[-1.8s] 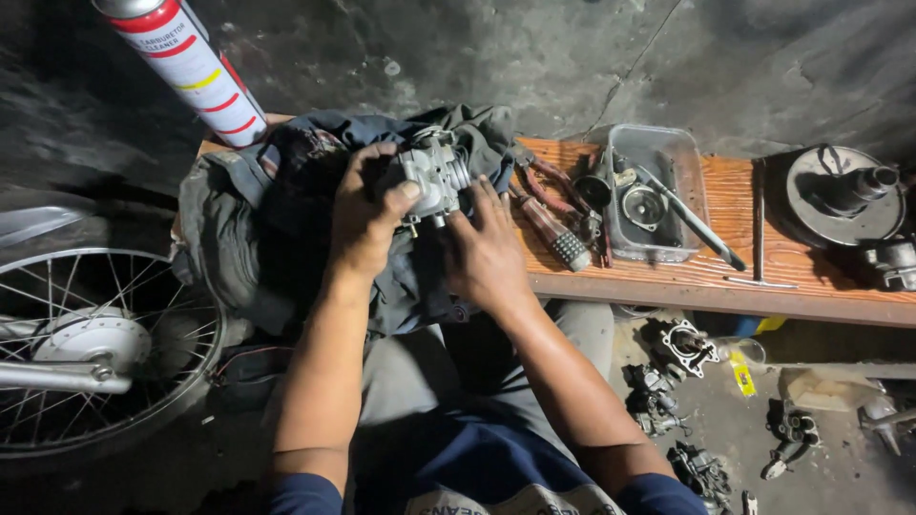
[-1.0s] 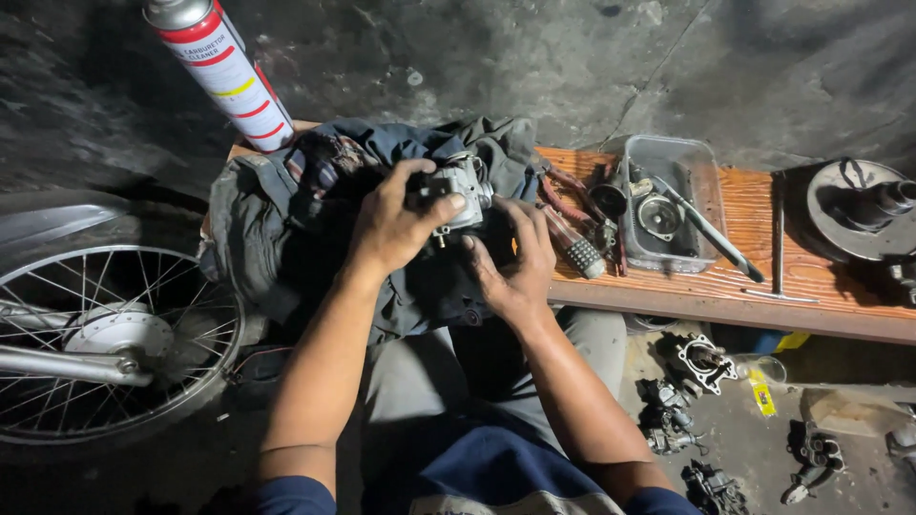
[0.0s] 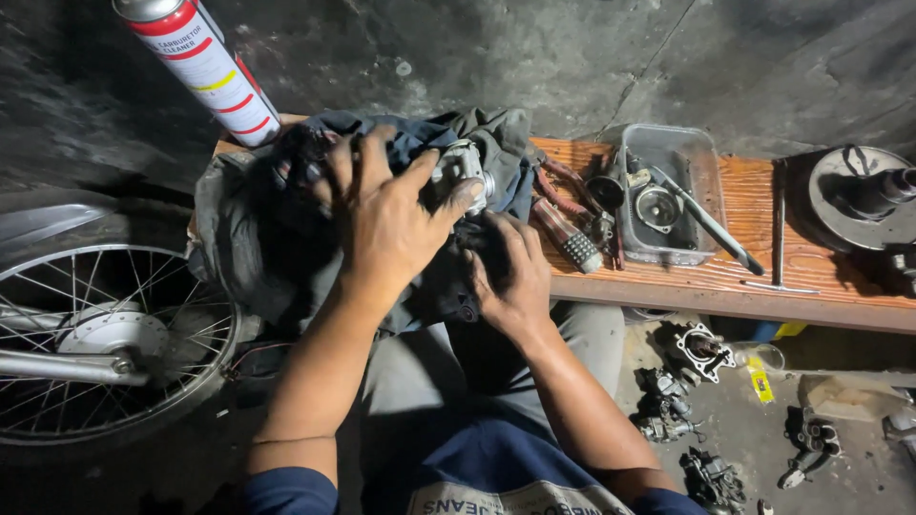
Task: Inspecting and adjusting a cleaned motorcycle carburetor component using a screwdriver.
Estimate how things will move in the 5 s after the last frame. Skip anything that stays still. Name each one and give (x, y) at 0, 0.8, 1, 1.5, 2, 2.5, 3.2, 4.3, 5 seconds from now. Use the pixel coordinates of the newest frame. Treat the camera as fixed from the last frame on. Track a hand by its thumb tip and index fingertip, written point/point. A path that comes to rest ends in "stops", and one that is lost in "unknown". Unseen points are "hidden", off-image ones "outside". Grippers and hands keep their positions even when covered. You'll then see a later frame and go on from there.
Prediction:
silver carburetor body: (461, 177) (468, 178) (471, 178) (484, 182) (478, 185) (476, 185) (486, 187) stops
screwdriver with red and gray dotted handle: (567, 236) (567, 236) (573, 237) (558, 224) (551, 220) stops
left hand: (489, 192)/(438, 152) (493, 190)/(460, 152) (496, 193)/(460, 155) (507, 199)/(473, 159) (503, 205)/(469, 162) (500, 207)/(464, 163) (511, 214)/(476, 167) stops
right hand: (467, 254)/(487, 211) (585, 278)/(608, 248) (578, 273)/(593, 253) (556, 274)/(559, 254) (549, 264)/(551, 251) (556, 275)/(566, 256) (599, 286)/(617, 248) (607, 281)/(626, 251) (575, 293)/(591, 252)

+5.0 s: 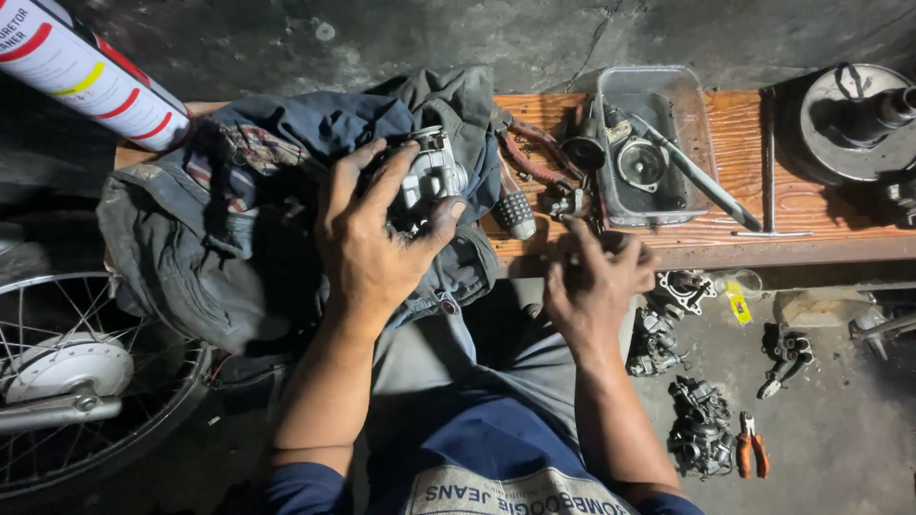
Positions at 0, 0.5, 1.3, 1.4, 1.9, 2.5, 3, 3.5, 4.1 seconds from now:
silver carburetor body: (429, 173) (432, 175) (435, 180) (437, 179) (426, 185) (423, 189) stops
left hand: (465, 205)/(418, 152) (464, 203)/(420, 151) (471, 211)/(426, 155) (471, 212)/(428, 155) (462, 220)/(407, 139) (462, 222)/(386, 141) (464, 224)/(396, 147) (466, 226)/(401, 149) (462, 226)/(401, 156)
right hand: (550, 266)/(564, 221) (551, 262)/(568, 214) (579, 215)/(591, 186) (576, 209)/(593, 179) (595, 205)/(592, 212) (581, 212)/(585, 199) (578, 208)/(584, 189) (539, 194)/(536, 184) (470, 187)/(472, 190)

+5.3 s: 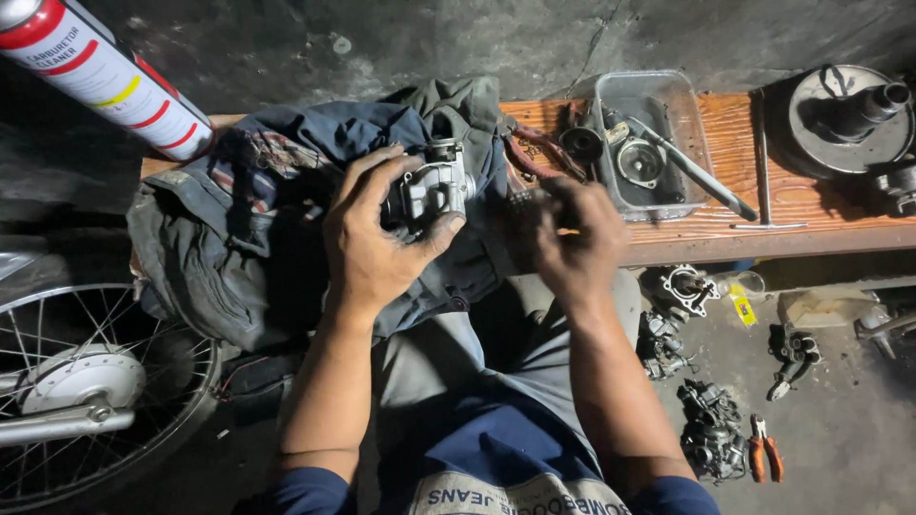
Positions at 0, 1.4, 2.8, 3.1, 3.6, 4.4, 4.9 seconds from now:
right hand: (539, 194)/(546, 183) (576, 202)/(577, 195) (453, 170)/(453, 170) (453, 157)/(453, 158) (440, 174)/(444, 164) (485, 154)/(494, 141) (563, 214)/(573, 182)

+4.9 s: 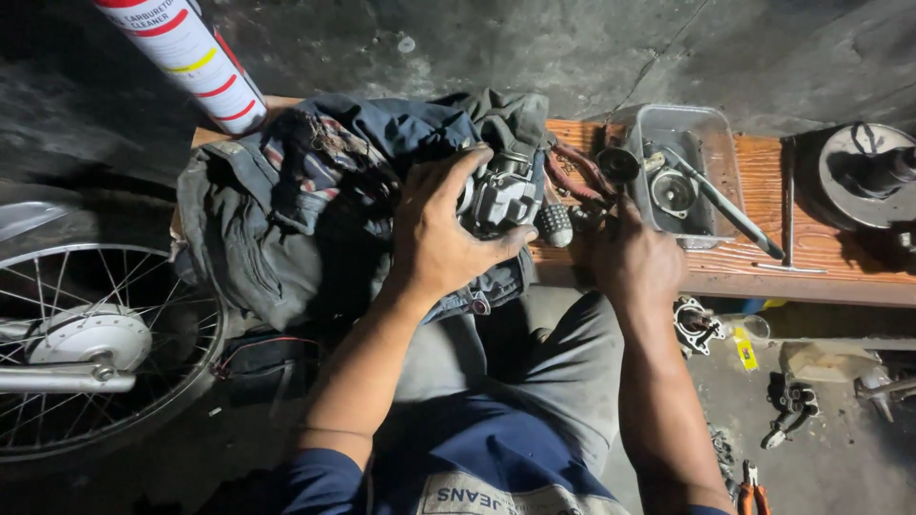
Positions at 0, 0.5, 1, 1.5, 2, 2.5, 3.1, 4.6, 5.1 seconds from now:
silver carburetor body: (501, 193) (502, 194) (501, 193) (484, 175) (485, 177) (486, 179) (482, 176) (505, 153) (505, 154)
left hand: (531, 233)/(490, 154) (532, 235)/(492, 155) (529, 231)/(490, 153) (510, 207)/(474, 136) (511, 211)/(476, 143) (513, 212)/(478, 144) (505, 204)/(473, 142) (536, 173)/(480, 142) (536, 174)/(480, 141)
right hand: (605, 235)/(618, 206) (613, 221)/(619, 206) (616, 220)/(620, 210) (616, 221)/(618, 207) (617, 220)/(617, 212) (605, 217)/(618, 206) (608, 222)/(622, 220) (517, 198)/(519, 188) (509, 207)/(509, 200)

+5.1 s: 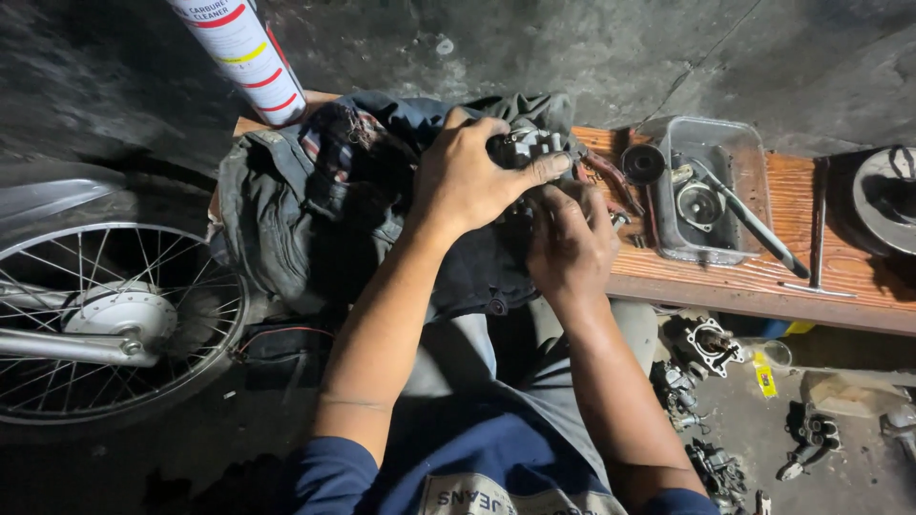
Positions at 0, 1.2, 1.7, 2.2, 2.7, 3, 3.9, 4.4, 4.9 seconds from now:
silver carburetor body: (531, 149) (517, 155) (508, 156) (504, 162) (500, 164) (496, 167) (533, 174) stops
screwdriver with red and gray dotted handle: hidden hidden (570, 218) (582, 219) (628, 184) (699, 172) (684, 178) (686, 184) (680, 185)
left hand: (562, 168)/(507, 137) (540, 173)/(498, 131) (529, 173)/(493, 130) (525, 187)/(494, 130) (522, 189)/(492, 135) (526, 188)/(492, 139) (556, 213)/(527, 148) (579, 214)/(531, 155) (579, 220)/(536, 157)
right hand: (533, 199)/(534, 192) (522, 218)/(515, 196) (568, 217)/(578, 189) (560, 239)/(598, 206) (628, 198)/(663, 174) (735, 194)/(763, 162) (740, 197)/(768, 160) (734, 199)/(768, 156) (712, 205)/(778, 156)

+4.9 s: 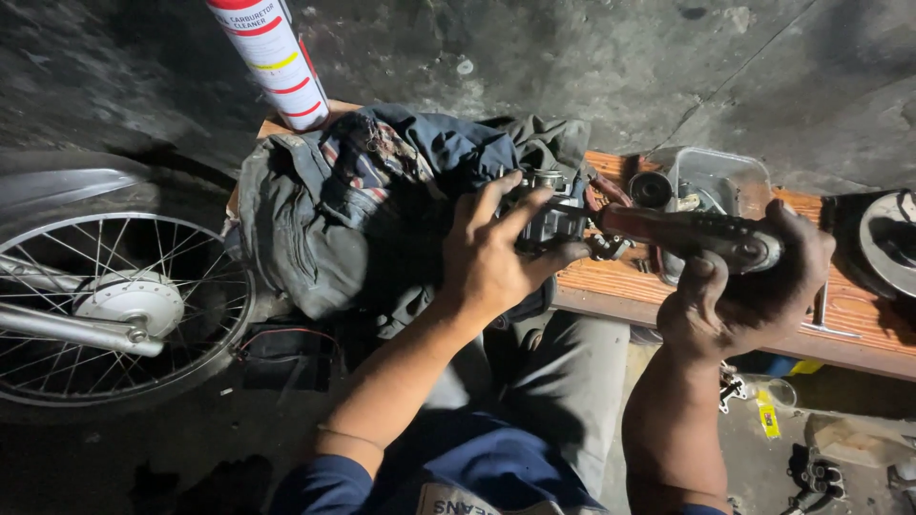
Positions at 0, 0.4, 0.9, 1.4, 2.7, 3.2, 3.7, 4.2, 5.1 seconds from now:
screwdriver with red and gray dotted handle: (684, 233) (682, 232) (677, 235) (673, 230) (668, 232) (670, 224) (664, 231) stops
left hand: (587, 255)/(549, 191) (584, 251)/(543, 194) (579, 246)/(546, 188) (579, 249)/(544, 190) (575, 252)/(542, 190) stops
right hand: (714, 254)/(779, 214) (718, 265)/(793, 193) (700, 251)/(758, 208) (686, 247)/(780, 196) (668, 254)/(784, 194) (674, 241)/(822, 173) (677, 264)/(822, 179) (641, 254)/(758, 210) (681, 273)/(778, 192)

